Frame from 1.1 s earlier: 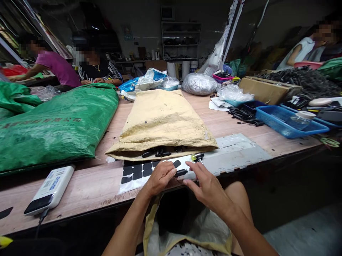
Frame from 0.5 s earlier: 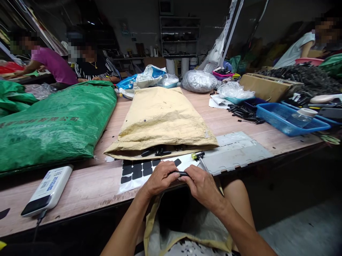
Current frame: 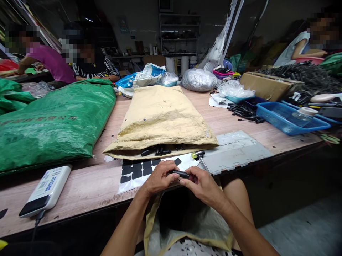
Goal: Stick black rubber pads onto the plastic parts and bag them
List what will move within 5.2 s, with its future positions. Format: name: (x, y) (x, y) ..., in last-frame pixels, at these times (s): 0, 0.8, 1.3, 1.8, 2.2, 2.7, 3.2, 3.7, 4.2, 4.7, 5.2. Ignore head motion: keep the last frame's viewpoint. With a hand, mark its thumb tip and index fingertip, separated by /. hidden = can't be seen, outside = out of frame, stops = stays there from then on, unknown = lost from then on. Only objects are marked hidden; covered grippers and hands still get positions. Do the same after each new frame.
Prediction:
small mallet with black handle: (206, 168) (206, 168) (206, 168) (206, 168) (206, 168) (206, 168) (214, 181) (203, 183) (192, 188) (203, 183) (212, 177)
black plastic part: hidden hidden hidden hidden (147, 151) (157, 157) (175, 167) (175, 168) (174, 167) (176, 167) (178, 166)
left hand: (180, 175)/(178, 177) (183, 177)/(183, 175) (184, 182)/(183, 180) (185, 224)/(188, 220) (151, 153)/(151, 151) (158, 161)/(156, 159) (175, 170)/(176, 166) (176, 171)/(178, 166) (175, 171)/(176, 168) (176, 171)/(177, 167) (175, 164)/(176, 168)
right hand: (182, 180)/(185, 180) (185, 180)/(187, 180) (207, 153)/(206, 150) (208, 154)/(206, 152) (208, 155)/(206, 152) (210, 157)/(208, 153) (208, 181)/(210, 167) (203, 185)/(199, 177) (196, 189)/(187, 174) (203, 184)/(196, 169) (215, 178)/(209, 164)

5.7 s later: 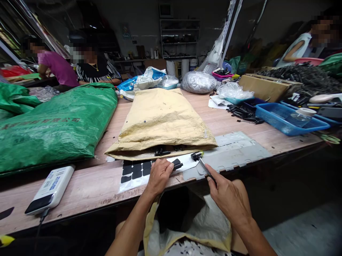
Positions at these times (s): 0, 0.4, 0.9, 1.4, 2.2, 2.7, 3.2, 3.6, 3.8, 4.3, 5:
small mallet with black handle: (211, 177) (211, 178) (211, 178) (211, 178) (200, 182) (189, 183) (192, 183) (207, 179) (208, 178) (199, 165) (199, 165)
black plastic part: hidden hidden hidden (171, 158) (173, 166) (171, 166) (171, 165) (173, 165) (176, 164) (179, 172) (179, 173)
left hand: (173, 164)/(173, 174) (190, 214)/(191, 214) (172, 164)/(175, 162) (172, 161)/(172, 157) (174, 168)/(175, 165) (172, 168)/(174, 165) (172, 168)/(174, 165) (174, 167)/(175, 165) (173, 164)/(175, 167) (176, 169)/(178, 173) (176, 169)/(176, 175)
right hand: (212, 179)/(207, 164) (211, 178)/(207, 165) (211, 179)/(207, 165) (211, 179)/(207, 165) (203, 187)/(198, 171) (193, 189)/(185, 172) (196, 186)/(189, 171) (207, 179)/(202, 166) (211, 178)/(206, 168) (184, 173)/(180, 169) (184, 178)/(181, 168)

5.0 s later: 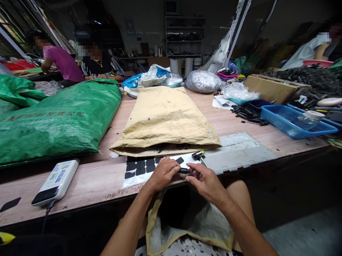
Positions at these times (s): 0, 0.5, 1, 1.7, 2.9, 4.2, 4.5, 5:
small mallet with black handle: (205, 164) (205, 164) (205, 164) (205, 164) (210, 168) (211, 168) (212, 170) (209, 174)
left hand: (180, 167)/(179, 173) (180, 166)/(178, 174) (182, 168)/(176, 176) (181, 169)/(179, 175) (185, 222)/(188, 217) (179, 164)/(180, 160) (177, 166)/(177, 162) (177, 167)/(177, 163)
right hand: (188, 177)/(185, 166) (196, 173)/(193, 164) (183, 175)/(188, 178) (185, 176)/(189, 177) (205, 164)/(206, 163) (205, 164)/(206, 163) (205, 167)/(209, 165) (205, 170)/(206, 168)

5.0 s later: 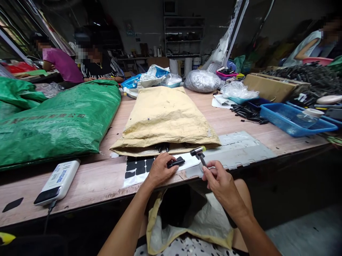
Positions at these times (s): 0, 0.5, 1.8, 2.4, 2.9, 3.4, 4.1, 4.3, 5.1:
small mallet with black handle: (208, 172) (192, 178) (219, 173) (219, 173) (219, 173) (219, 173) (210, 164) stops
black plastic part: (176, 163) (173, 163) (179, 163) (181, 166) (181, 166) (181, 167) (194, 198) hidden hidden
left hand: (177, 166)/(177, 163) (177, 165)/(176, 164) (176, 161)/(175, 168) (177, 164)/(175, 170) (177, 162)/(174, 172) (178, 164)/(175, 171) (191, 202)/(192, 197) (188, 218)/(190, 212) (170, 146)/(167, 149)
right hand: (204, 169)/(205, 166) (195, 177)/(185, 165) (189, 166)/(187, 157) (181, 169)/(185, 172) (183, 173)/(184, 168) (198, 162)/(197, 158) (207, 159)/(206, 158) stops

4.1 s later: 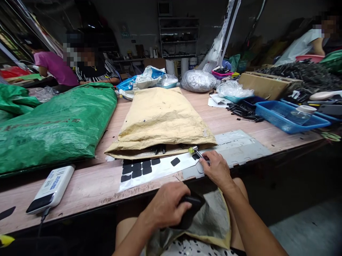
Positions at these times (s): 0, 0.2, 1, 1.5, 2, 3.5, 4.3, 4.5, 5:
small mallet with black handle: (206, 164) (206, 164) (207, 162) (207, 163) (205, 171) (219, 171) stops
black plastic part: hidden hidden (165, 146) (173, 163) (173, 164) (173, 165) (175, 168) stops
left hand: (187, 205)/(188, 200) (185, 221)/(188, 214) (166, 148)/(163, 151) (174, 166)/(173, 163) (174, 167)/(173, 163) (171, 168)/(173, 164) (173, 170)/(174, 167) (173, 171)/(174, 167) (175, 168)/(176, 166)
right hand: (203, 159)/(202, 158) (202, 160)/(203, 158) (203, 159)/(203, 158) (203, 158)/(203, 158) (199, 167)/(197, 163) (204, 160)/(198, 154) (178, 170)/(180, 171) (178, 169)/(180, 172) (201, 159)/(202, 156)

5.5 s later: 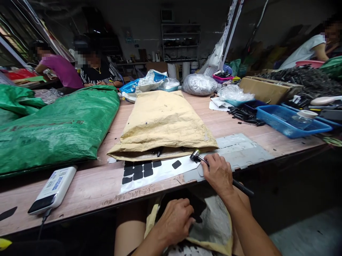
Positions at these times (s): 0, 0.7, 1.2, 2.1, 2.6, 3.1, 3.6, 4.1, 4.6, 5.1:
small mallet with black handle: (221, 174) (221, 174) (221, 174) (219, 173) (209, 181) (206, 182) (214, 178) (218, 176) stops
black plastic part: hidden hidden (157, 150) (174, 165) (174, 166) (173, 166) (175, 165) (176, 164) (177, 165) (180, 171)
left hand: (192, 221)/(191, 220) (159, 150)/(161, 149) (158, 151)/(156, 150) (175, 168)/(175, 164) (176, 169)/(177, 164) (175, 168)/(177, 165) (175, 168)/(176, 165) (172, 162)/(173, 169) (173, 162)/(173, 171) (177, 166)/(174, 175)
right hand: (203, 162)/(206, 161) (203, 161)/(206, 161) (203, 161)/(206, 161) (205, 164)/(205, 162) (195, 171)/(191, 163) (194, 171)/(185, 161) (200, 166)/(193, 157) (206, 166)/(196, 159) (189, 168)/(189, 159) (181, 173)/(186, 176)

